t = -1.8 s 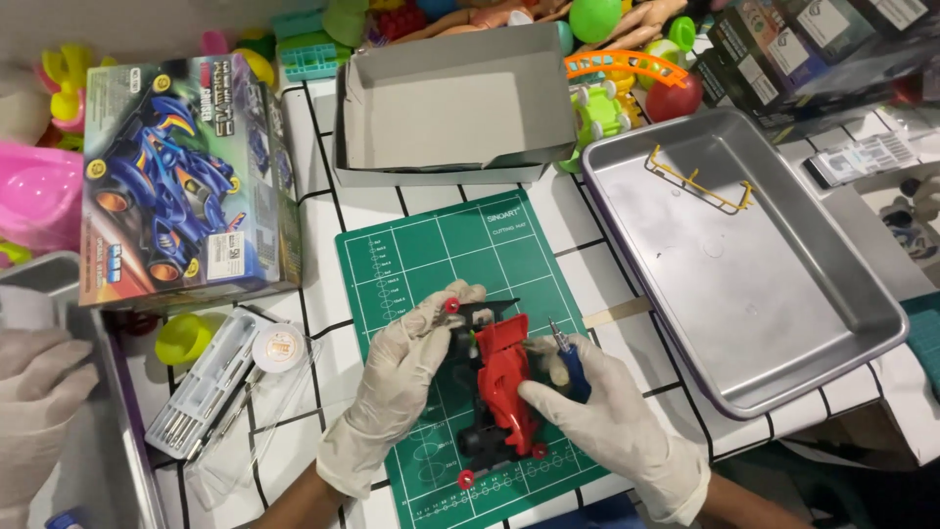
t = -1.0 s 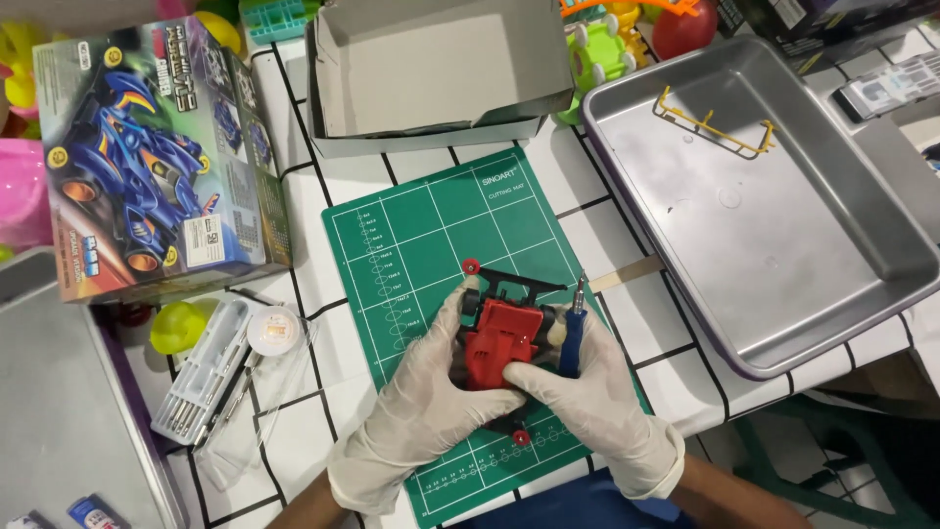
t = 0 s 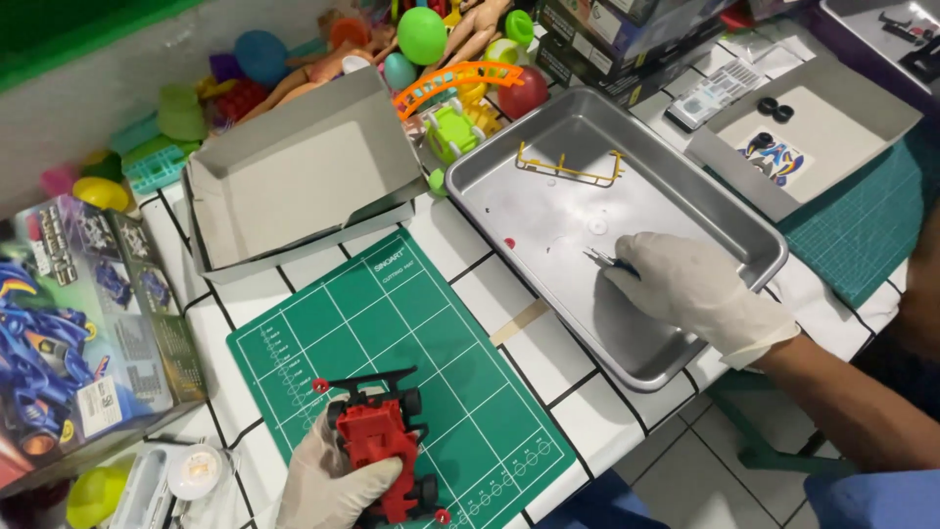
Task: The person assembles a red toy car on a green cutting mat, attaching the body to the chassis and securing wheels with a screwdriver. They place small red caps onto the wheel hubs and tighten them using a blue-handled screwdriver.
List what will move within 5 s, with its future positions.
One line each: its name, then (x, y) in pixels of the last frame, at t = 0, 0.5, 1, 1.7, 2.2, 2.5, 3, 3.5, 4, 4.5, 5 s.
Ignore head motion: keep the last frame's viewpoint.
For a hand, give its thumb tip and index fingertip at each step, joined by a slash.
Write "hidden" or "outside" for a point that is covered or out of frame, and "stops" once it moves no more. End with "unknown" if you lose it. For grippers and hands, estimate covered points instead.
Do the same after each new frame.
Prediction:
red toy car: (379, 445) (379, 440) (408, 478) (402, 470) (403, 474) (399, 473) (393, 470) (389, 459) (393, 467) (361, 465) (364, 468)
blue-handled screwdriver: (620, 264) (633, 280) stops
small red roller cap: (510, 242) (519, 292) (535, 370) (442, 394) (433, 395) (433, 397) (442, 387) (434, 385) (437, 380) (394, 376) (396, 378)
tiny metal screw: (548, 250) (548, 250) (548, 250) (548, 250) (548, 250) (548, 250) (548, 250) hidden hidden hidden (384, 384)
left hand: (396, 459)/(367, 399) (405, 446)/(359, 396) (429, 496)/(413, 396) (426, 481)/(419, 411) (426, 486)/(423, 416) (420, 489)/(423, 415) (411, 480)/(407, 413) (410, 481)/(398, 419) (414, 483)/(409, 407) (387, 467)/(376, 378) (393, 471)/(374, 380)
right hand: (608, 272)/(633, 270) (524, 240)/(500, 243) (535, 377)/(522, 354) (444, 393)/(448, 377) (435, 401)/(437, 389) (429, 408)/(434, 397) (441, 411)/(443, 384) (556, 252)/(545, 238) (552, 264)/(549, 237) (428, 411)/(426, 388) (401, 393)/(401, 379)

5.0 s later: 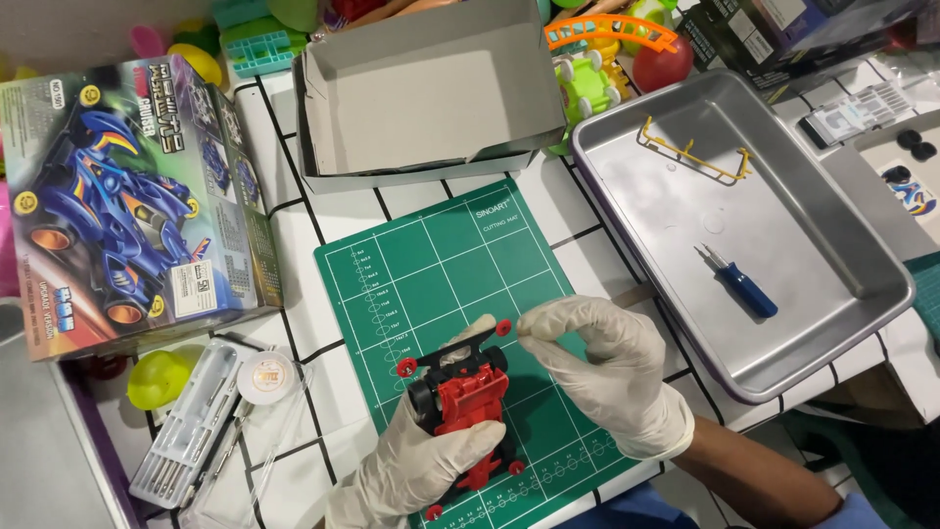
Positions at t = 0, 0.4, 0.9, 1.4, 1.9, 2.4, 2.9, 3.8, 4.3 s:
red toy car: (468, 411) (469, 410) (467, 416) (480, 415) (508, 437) (504, 436) (507, 435) (464, 404) (471, 436)
blue-handled screwdriver: (742, 284) (742, 284) (742, 284) (742, 284) (742, 284) (742, 284) (742, 284) (765, 262) (606, 394)
small red roller cap: (504, 328) (503, 330) (501, 332) (517, 344) (528, 351) (528, 355) (524, 350) (490, 315) (505, 356)
tiny metal screw: (513, 331) hidden hidden hidden hidden hidden hidden hidden (511, 359)
left hand: (505, 422)/(483, 325) (504, 423)/(484, 325) (505, 432)/(486, 329) (503, 379)/(493, 381) (520, 429)/(506, 375) (509, 345)/(482, 419) (513, 375)/(502, 396) (498, 401)/(471, 308) (487, 340)/(495, 381)
right hand: (526, 344)/(541, 329) (518, 346)/(531, 328) (511, 349)/(526, 343) (527, 363)/(537, 358) (539, 371)/(575, 364) (531, 373)/(544, 355) (528, 366)/(536, 346) (757, 281)/(753, 258) (573, 391)/(574, 359)

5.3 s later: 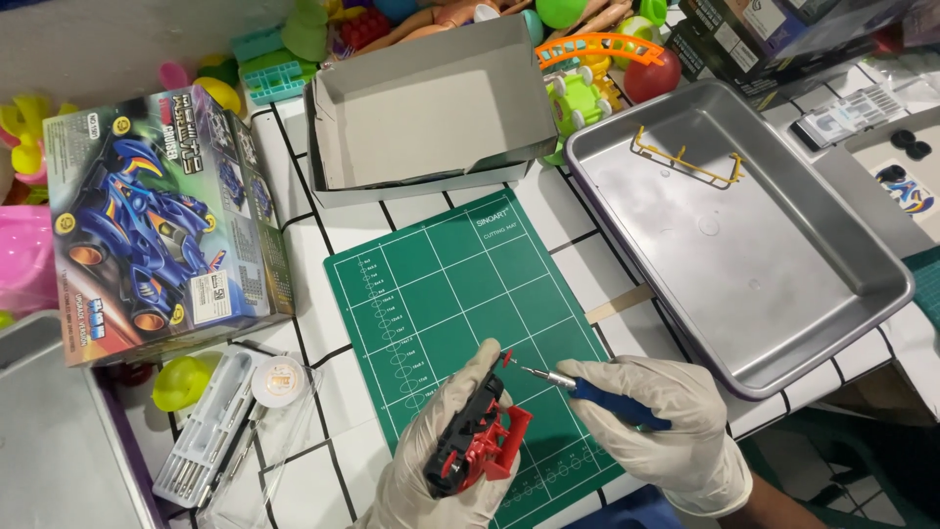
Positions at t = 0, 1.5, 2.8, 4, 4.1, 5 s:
red toy car: (476, 436) (497, 465) (503, 474) stops
small red roller cap: (507, 359) (525, 374) (537, 385) stops
tiny metal screw: (513, 361) (530, 374) (542, 387) stops
left hand: (505, 338)/(519, 393) (507, 359)/(498, 413) (520, 356)/(502, 425) (520, 367)/(503, 423) (519, 367)/(506, 421) (521, 364)/(494, 431)
right hand: (562, 395)/(566, 353) (601, 386)/(578, 423) (598, 419)/(592, 374) (598, 416)/(596, 377) (600, 420)/(601, 373) (592, 417)/(577, 377)

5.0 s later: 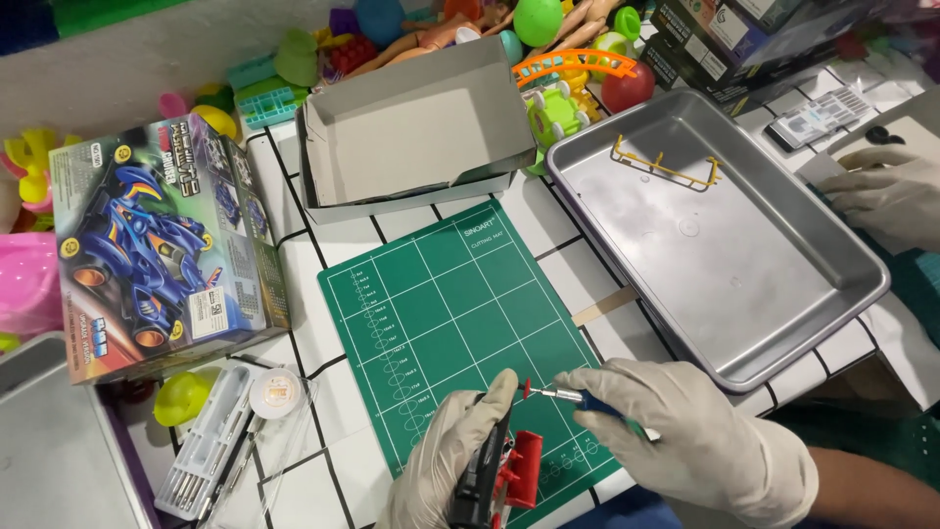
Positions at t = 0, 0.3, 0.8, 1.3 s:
red toy car: (495, 472) (498, 470) (491, 459) (424, 391)
blue-handled screwdriver: (596, 404) (600, 401) (594, 384) (686, 277)
small red roller cap: (527, 389) (528, 386) (522, 377) (448, 292)
left hand: (510, 366)/(487, 432) (513, 366)/(488, 429) (481, 358)/(487, 407) (431, 350)/(459, 329)
right hand: (579, 414)/(563, 375) (585, 415)/(568, 389) (614, 378)/(596, 425) (665, 285)/(682, 283)

